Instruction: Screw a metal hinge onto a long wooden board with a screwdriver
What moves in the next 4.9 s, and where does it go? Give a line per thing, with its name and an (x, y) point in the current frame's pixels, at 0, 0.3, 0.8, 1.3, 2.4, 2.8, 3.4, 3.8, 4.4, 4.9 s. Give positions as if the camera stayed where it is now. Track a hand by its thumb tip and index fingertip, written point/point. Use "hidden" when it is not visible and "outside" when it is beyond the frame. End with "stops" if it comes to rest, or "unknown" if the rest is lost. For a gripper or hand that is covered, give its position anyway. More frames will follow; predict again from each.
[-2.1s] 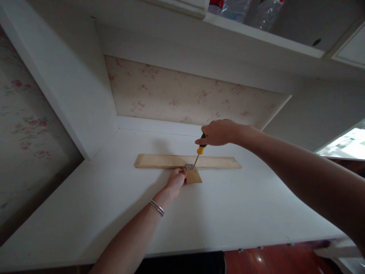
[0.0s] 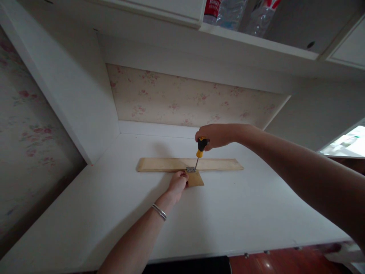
right hand: (203, 150)/(197, 142) (200, 150)/(197, 140) (200, 149)/(202, 145) (196, 151)/(195, 139) (196, 146)/(199, 140) (201, 151)/(193, 141) (197, 148)/(201, 146) (196, 148)/(200, 143) (198, 148)/(200, 143) (200, 151)/(196, 142)

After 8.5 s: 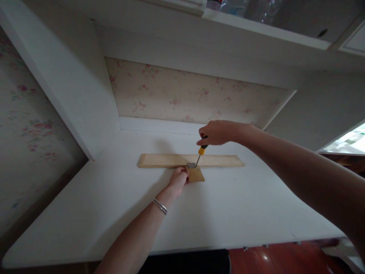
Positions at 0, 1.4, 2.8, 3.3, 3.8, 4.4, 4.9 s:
yellow and black screwdriver: (201, 151) (201, 151) (194, 152) stops
right hand: (199, 145)/(204, 142) (199, 146)/(204, 141) (196, 148)/(192, 140) (188, 141)/(195, 136) (190, 144)/(194, 137) (189, 146)/(194, 138) (187, 144)/(191, 137)

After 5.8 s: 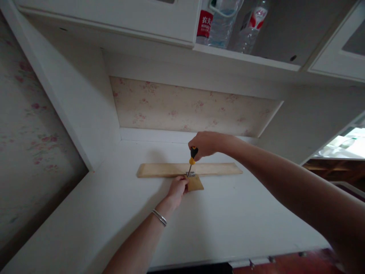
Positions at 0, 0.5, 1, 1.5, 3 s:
yellow and black screwdriver: (192, 161) (197, 152) (217, 175) (242, 187) (266, 178)
long wooden board with hinge and small block: (190, 170) (190, 170) (191, 170) (194, 170) (230, 151)
left hand: (189, 181)/(189, 179) (190, 180)/(191, 179) (193, 175)/(192, 175) (173, 172)/(170, 178) (206, 154)/(205, 151)
right hand: (197, 161)/(193, 152) (195, 144)/(205, 144) (226, 165)/(230, 177) (253, 191)/(241, 196) (271, 181)/(271, 187)

